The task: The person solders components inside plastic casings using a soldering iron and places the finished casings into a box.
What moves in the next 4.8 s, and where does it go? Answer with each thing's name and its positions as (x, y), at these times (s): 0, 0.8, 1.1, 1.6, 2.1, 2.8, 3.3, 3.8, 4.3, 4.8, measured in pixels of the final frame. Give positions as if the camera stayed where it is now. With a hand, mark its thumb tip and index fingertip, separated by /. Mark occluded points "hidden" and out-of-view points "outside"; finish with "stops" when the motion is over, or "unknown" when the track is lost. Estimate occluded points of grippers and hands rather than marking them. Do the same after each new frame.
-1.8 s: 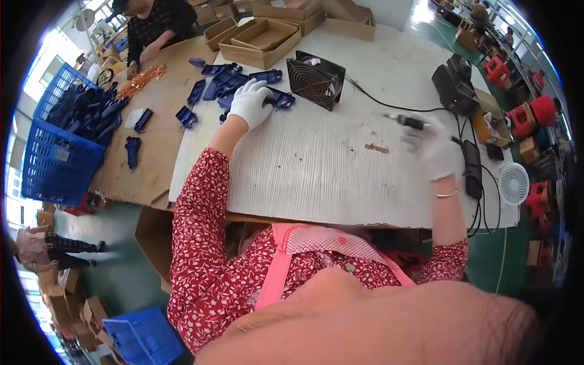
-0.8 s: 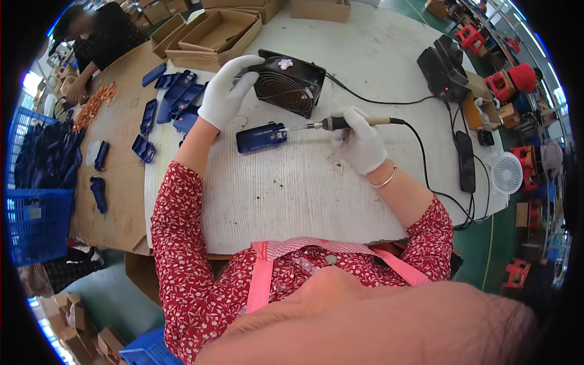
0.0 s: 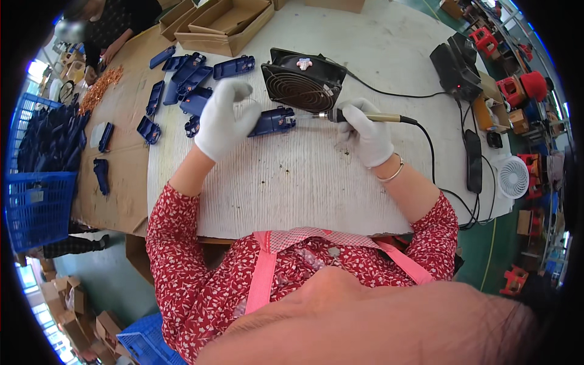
soldering iron: (351, 115) (346, 122) (346, 123) (346, 124) (345, 126) (350, 120) stops
blue plastic casing: (271, 121) (277, 128) (277, 127) (277, 128) (277, 129) (276, 136) (287, 146) stops
blue plastic casing: (196, 103) (196, 103) (196, 103) (196, 103) (196, 103) (196, 103) (196, 103) (200, 101) (190, 97) (179, 95)
left hand: (254, 103)/(244, 89) (267, 144)/(266, 138) (268, 145)/(265, 139) unknown
right hand: (347, 109)/(341, 112) (342, 117)/(340, 117) (340, 119)/(337, 119) (339, 120)/(337, 120) (342, 121)/(338, 123) (347, 116)/(343, 118) (342, 114)/(339, 117) stops

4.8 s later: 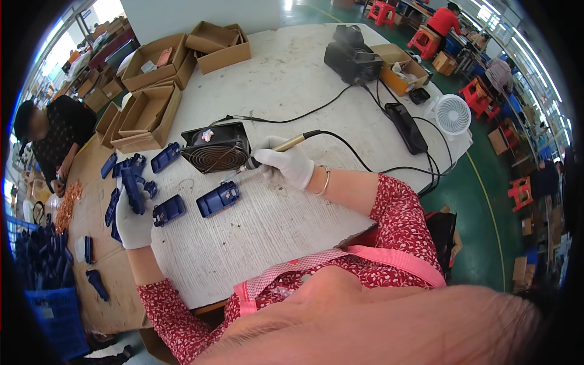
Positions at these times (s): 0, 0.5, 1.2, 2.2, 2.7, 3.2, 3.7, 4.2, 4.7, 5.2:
soldering iron: (272, 153) (271, 154) (272, 154) (267, 163) (267, 164) (267, 167) (271, 160) (267, 167) (274, 155) (270, 156)
blue plastic casing: (134, 192) (153, 196) (211, 193) (215, 196) (214, 197) (215, 197) (216, 198) (215, 197) (216, 202) (216, 202)
blue plastic casing: (169, 211) (169, 211) (169, 211) (169, 211) (169, 211) (169, 211) (169, 211) (169, 211) (170, 209) (174, 197)
left hand: (127, 196)/(133, 185) (144, 197)/(139, 175) (191, 194)/(186, 195) (204, 195)/(201, 194) (205, 195)/(201, 194) unknown
right hand: (258, 155)/(257, 157) (258, 155)/(257, 158) (259, 155)/(258, 157) (261, 162)/(259, 164) (261, 166)/(259, 165) (262, 168)/(260, 167) (266, 162)/(263, 163) (264, 169)/(261, 167) (269, 151)/(265, 154) (265, 154)/(261, 154)

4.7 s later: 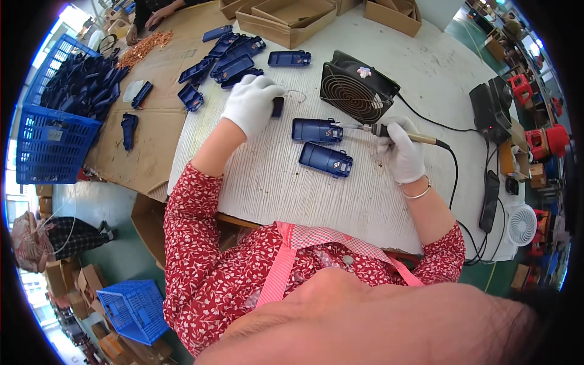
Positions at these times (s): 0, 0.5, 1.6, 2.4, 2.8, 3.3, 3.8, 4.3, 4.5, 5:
soldering iron: (392, 132) (389, 131) (382, 136) (389, 135) (389, 133) (386, 132) (384, 132) (382, 136) stops
blue plastic casing: (266, 105) (282, 98) (319, 127) (324, 138) (320, 152) stops
blue plastic casing: (234, 68) (234, 68) (234, 68) (234, 68) (236, 69) (245, 68) (315, 124) (319, 128) stops
blue plastic casing: (243, 78) (243, 78) (243, 78) (243, 78) (243, 78) (253, 90) (247, 90) stops
left hand: (275, 100)/(282, 94) (270, 93)/(278, 79) (305, 118)/(299, 116) (305, 130)/(298, 124) (236, 72)/(230, 70) (247, 70)/(246, 59) (303, 112)/(297, 107) (308, 117)/(301, 115) stops
right hand: (392, 126)/(386, 125) (388, 126)/(383, 123) (378, 134)/(376, 130) (384, 133)/(380, 130) (382, 127)/(379, 127) (380, 128)/(375, 126) (382, 128)/(379, 126) (378, 134)/(377, 131) (376, 135)/(375, 132) (374, 136)/(372, 133)

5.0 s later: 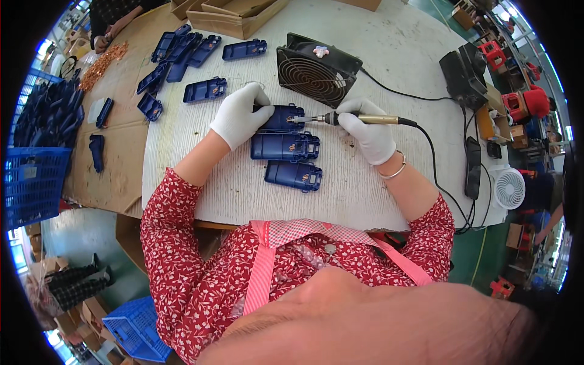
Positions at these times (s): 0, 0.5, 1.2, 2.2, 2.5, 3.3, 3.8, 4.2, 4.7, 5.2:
soldering iron: (349, 119) (350, 119) (357, 111) (348, 116) (347, 119) (356, 113) (357, 117) (355, 114) (354, 115) (357, 109)
blue plastic casing: (204, 89) (204, 89) (239, 89) hidden hidden (293, 154) stops
blue plastic casing: (245, 49) (245, 49) (245, 49) (245, 49) (245, 49) (245, 49) (245, 49) (245, 49) (248, 51) (258, 89)
left hand: (270, 109)/(263, 106) (273, 109)/(267, 106) (224, 84)/(225, 80) unknown
right hand: (343, 118)/(341, 115) (346, 118)/(343, 115) (356, 107)/(350, 105) (344, 117)/(341, 111) (343, 120)/(340, 115) (355, 109)/(349, 108) (356, 113)/(351, 110) (353, 111)/(347, 109) (353, 111)/(347, 108) (356, 105)/(350, 101)

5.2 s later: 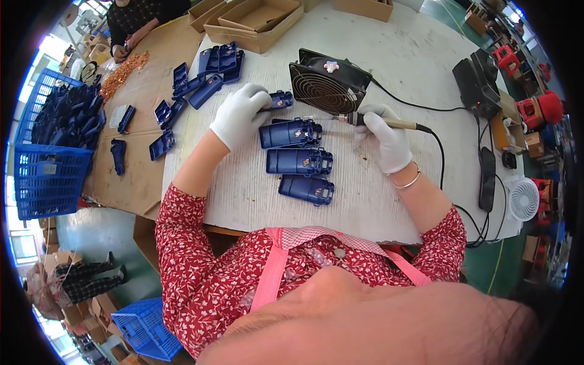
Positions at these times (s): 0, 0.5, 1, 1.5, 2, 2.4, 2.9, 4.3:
soldering iron: (370, 120) (366, 124) (360, 129) (359, 131) (358, 131) (368, 126) (367, 124) (360, 130)
blue plastic casing: (274, 101) (293, 130) (293, 130) (292, 131) (290, 129) (289, 143) stops
blue plastic casing: (205, 91) (205, 91) (205, 91) (205, 91) (205, 91) (205, 91) (211, 89) (298, 132)
left hand: (265, 115)/(266, 105) (282, 147)/(284, 139) (282, 146)/(283, 140) (283, 145)/(284, 139) (283, 144)/(284, 139) (251, 103)/(251, 99) (214, 102)/(197, 96) (282, 151)/(274, 143)
right hand: (368, 117)/(363, 113) (364, 120)/(359, 118) (355, 128)/(353, 125) (355, 130)/(352, 127) (353, 132)/(350, 128) (365, 122)/(360, 119) (365, 120)/(359, 118) (356, 129)/(353, 124)

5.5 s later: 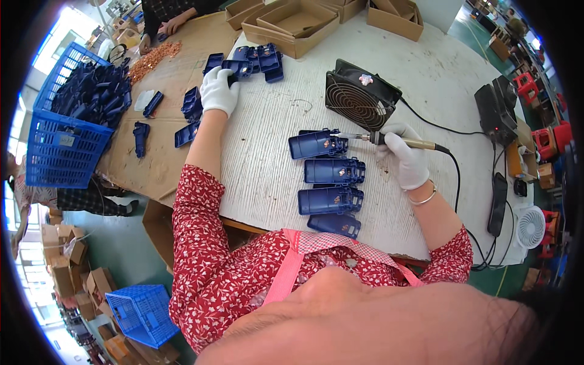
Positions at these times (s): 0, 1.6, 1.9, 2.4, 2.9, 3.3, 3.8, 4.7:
blue plastic casing: (236, 68) hidden (331, 138) (328, 137) (315, 123) stops
blue plastic casing: (267, 57) (267, 57) (267, 57) (267, 57) (267, 57) (269, 71) (276, 87) (321, 130)
blue plastic casing: (274, 70) (274, 70) (274, 70) (274, 70) (274, 70) (273, 81) (275, 96) (267, 92)

